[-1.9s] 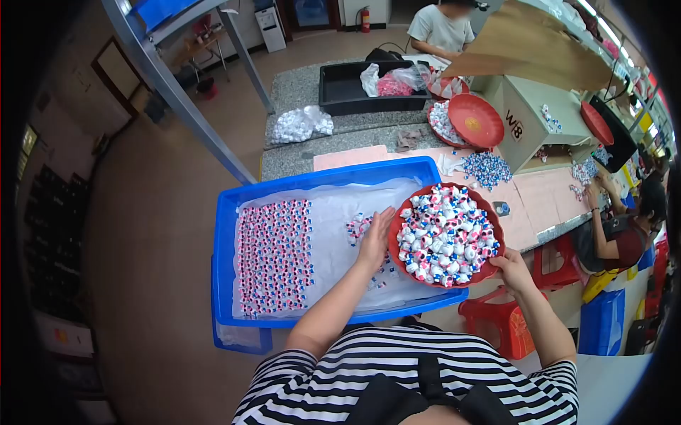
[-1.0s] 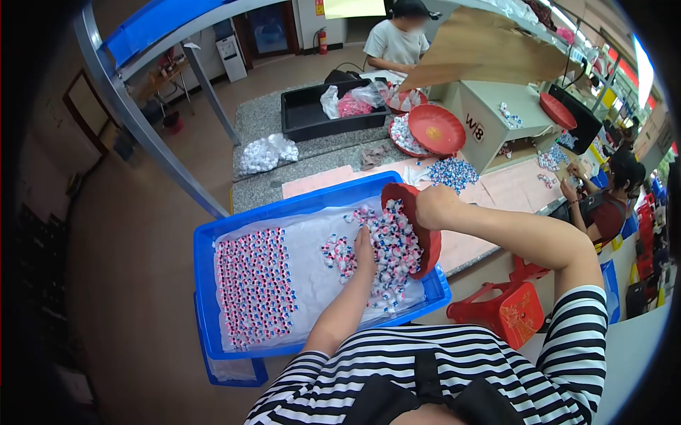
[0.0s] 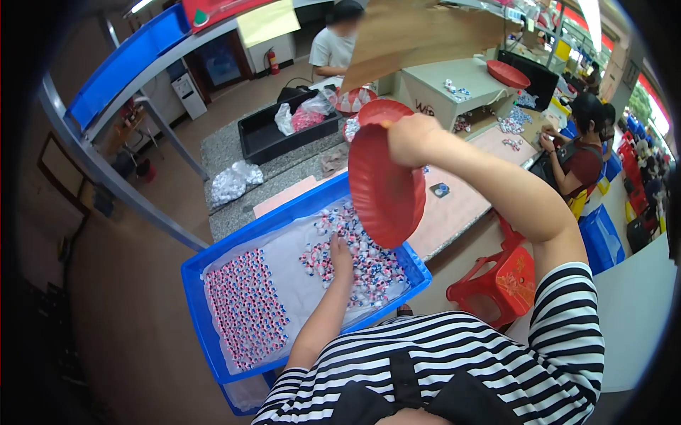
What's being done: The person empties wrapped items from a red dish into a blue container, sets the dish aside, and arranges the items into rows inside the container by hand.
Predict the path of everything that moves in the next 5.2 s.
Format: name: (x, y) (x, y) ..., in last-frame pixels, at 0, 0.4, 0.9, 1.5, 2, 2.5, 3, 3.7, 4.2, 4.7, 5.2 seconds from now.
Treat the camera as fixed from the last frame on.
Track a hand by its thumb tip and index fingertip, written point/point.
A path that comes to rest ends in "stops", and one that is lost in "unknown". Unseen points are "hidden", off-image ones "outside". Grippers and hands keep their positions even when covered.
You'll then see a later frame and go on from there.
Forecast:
red plastic dish: (385, 186) (497, 172) (462, 178) (388, 116) (386, 120) stops
small white, pink and blue item: hidden hidden hidden hidden hidden hidden (302, 258) (258, 324) (264, 333) hidden hidden
small white, pink and blue item: hidden hidden hidden hidden hidden hidden (307, 246) (301, 305) (294, 324) (295, 328) (290, 322)
left hand: (341, 240)/(336, 235) (341, 250)/(334, 240) (345, 260)/(335, 247) (334, 290)/(324, 277) (316, 312)/(308, 302) (261, 290)/(261, 287) (308, 274)/(307, 266) (265, 326)/(261, 320) (268, 340)/(264, 331) (281, 343)/(279, 333) (289, 339)/(289, 335)
right hand: (405, 149)/(407, 152) (517, 194)/(513, 195) (483, 199)/(480, 199) (407, 129)/(403, 132) (393, 138)/(389, 140) (322, 240)/(319, 240) (310, 249)/(304, 246) (292, 299)/(298, 304) (293, 325)/(293, 324) (298, 330)/(299, 326) (293, 325)/(296, 324)

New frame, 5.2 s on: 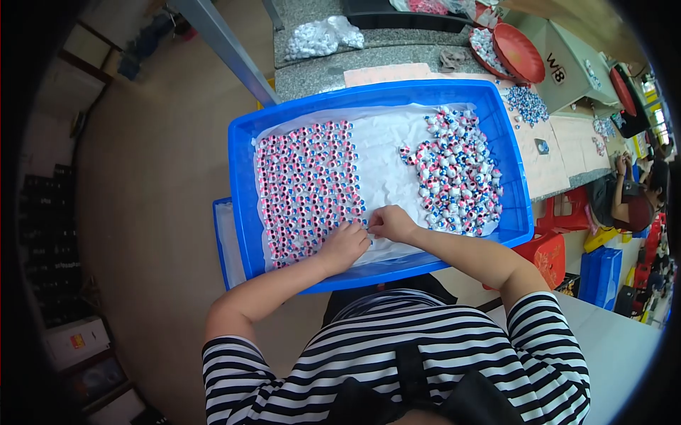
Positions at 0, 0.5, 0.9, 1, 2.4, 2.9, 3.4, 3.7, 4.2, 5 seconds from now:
small white, pink and blue item: hidden hidden hidden hidden hidden (407, 151) (366, 127) (360, 121) (359, 121) hidden
small white, pink and blue item: hidden hidden hidden hidden hidden (421, 152) (397, 133) (381, 127) (367, 128) (362, 122)
left hand: (363, 249)/(364, 244) (367, 268)/(371, 262) (368, 293)/(369, 267) (368, 294)/(369, 266) (367, 252)/(370, 234) (400, 157)/(409, 150) (368, 133)/(363, 124) (362, 128)/(355, 119) (360, 127)/(356, 120) (379, 143)/(379, 137)
right hand: (372, 232)/(374, 231) (430, 209)/(428, 205) (431, 213)/(427, 208) (430, 213)/(425, 209) (418, 176)/(414, 171) (425, 157)/(422, 150) (397, 141)/(397, 133) (378, 134)/(380, 125) (374, 133)/(373, 128) (431, 133)/(426, 127)

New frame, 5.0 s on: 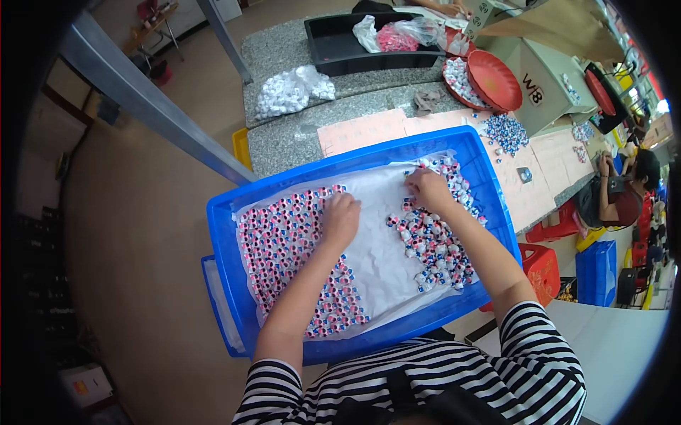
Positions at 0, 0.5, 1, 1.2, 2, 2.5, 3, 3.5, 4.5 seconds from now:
small white, pink and blue item: (392, 221) (397, 220) (329, 229) (331, 227) (350, 220) hidden hidden hidden hidden
small white, pink and blue item: hidden (396, 198) (345, 209) (343, 208) (346, 208) (346, 208) hidden hidden hidden
small white, pink and blue item: hidden hidden hidden hidden hidden (416, 199) (351, 230) (350, 232) hidden
left hand: (360, 210)/(360, 204) (393, 227)/(396, 219) (334, 234)/(328, 225) (335, 233)/(331, 223) (351, 228)/(346, 218) (342, 229)/(338, 221) (348, 243)/(346, 232) (348, 240)/(346, 228) (344, 257)/(344, 249)
right hand: (413, 191)/(407, 186) (401, 206)/(398, 199) (347, 217)/(347, 208) (345, 215)/(346, 207) (425, 200)/(426, 194) (418, 201)/(419, 195) (354, 237)/(355, 229) (419, 207)/(417, 202) (361, 244)/(359, 236)

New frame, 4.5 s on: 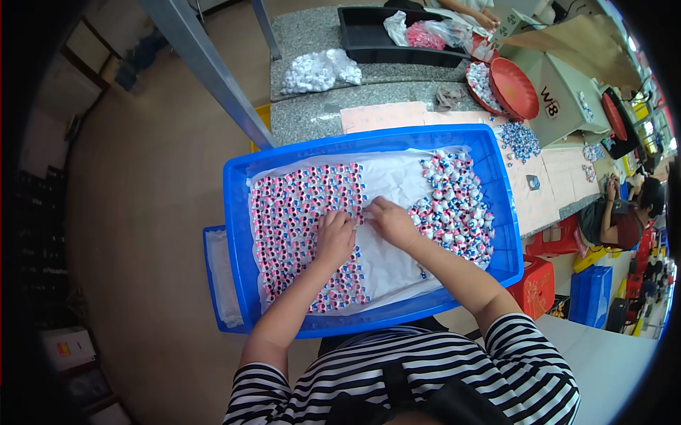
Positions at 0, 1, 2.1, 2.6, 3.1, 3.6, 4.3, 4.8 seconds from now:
small white, pink and blue item: (365, 215) (367, 236) (366, 232) hidden hidden hidden hidden hidden
small white, pink and blue item: hidden hidden (413, 208) (366, 239) (366, 243) hidden hidden hidden
small white, pink and blue item: hidden hidden hidden hidden hidden (408, 218) (372, 256) (370, 255)
left hand: (354, 232)/(355, 225) (364, 245)/(366, 230) (361, 239)/(360, 231) (353, 248)/(353, 241) (357, 251)/(357, 244) (353, 253)/(355, 247) (369, 267)/(369, 255) (366, 263)/(364, 254)
right hand: (372, 222)/(371, 214) (367, 233)/(369, 237) (418, 212)/(416, 206) (372, 250)/(373, 244) (422, 216)/(421, 213) (408, 224)/(413, 219) (380, 254)/(383, 250) (426, 233)/(425, 227)

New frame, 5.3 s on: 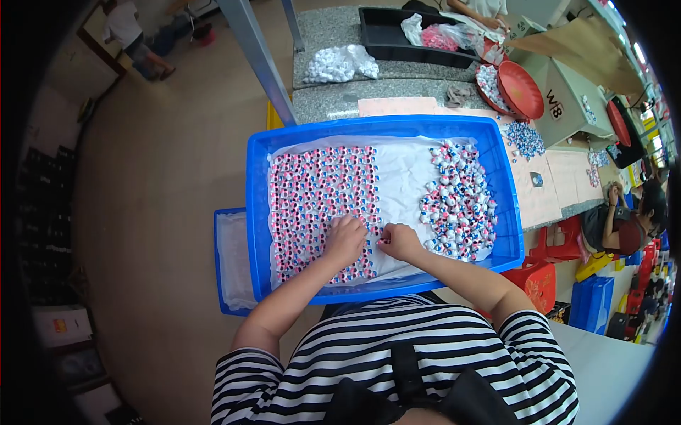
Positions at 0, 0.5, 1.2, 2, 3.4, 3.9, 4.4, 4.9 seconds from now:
small white, pink and blue item: hidden hidden (423, 221) (404, 240) (381, 250) (381, 254) hidden hidden
small white, pink and blue item: hidden hidden hidden hidden hidden hidden (425, 200) (402, 240)
left hand: (363, 242)/(364, 235) (383, 252)/(382, 240) (371, 251)/(371, 237) (373, 284)/(377, 279) (368, 287)/(370, 282) (381, 261)/(375, 254) stops
right hand: (379, 246)/(385, 239) (381, 245)/(389, 240) (421, 221)/(427, 220) (411, 243)/(410, 237) (391, 260)/(389, 252) (401, 248)/(402, 242) (430, 208)/(429, 206) (401, 245)/(404, 238)

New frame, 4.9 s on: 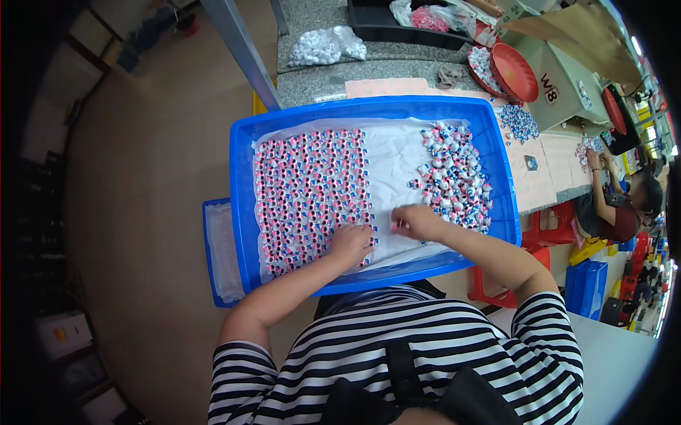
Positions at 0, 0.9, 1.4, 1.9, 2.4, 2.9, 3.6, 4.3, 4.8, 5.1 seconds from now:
small white, pink and blue item: (395, 226) (375, 244) (374, 249) hidden hidden hidden hidden hidden hidden hidden
small white, pink and blue item: (414, 184) (414, 184) (408, 185) (390, 240) (380, 258) (377, 259) hidden hidden hidden hidden
left hand: (371, 247)/(366, 238) (365, 265)/(368, 262) (366, 271)/(369, 267) (367, 292)/(369, 273) (367, 291)/(370, 272) (365, 289)/(368, 272) (364, 279)/(363, 268) (370, 263)/(368, 254) (367, 260)/(366, 251) (366, 258)/(366, 249)
right hand: (394, 232)/(397, 224) (376, 254)/(382, 244) (414, 189)/(410, 186) (394, 236)/(396, 235) (380, 262)/(383, 260) (385, 258)/(388, 254) (384, 252)/(371, 244) (383, 219)/(370, 204) (383, 201)/(368, 185) (380, 195)/(366, 178)

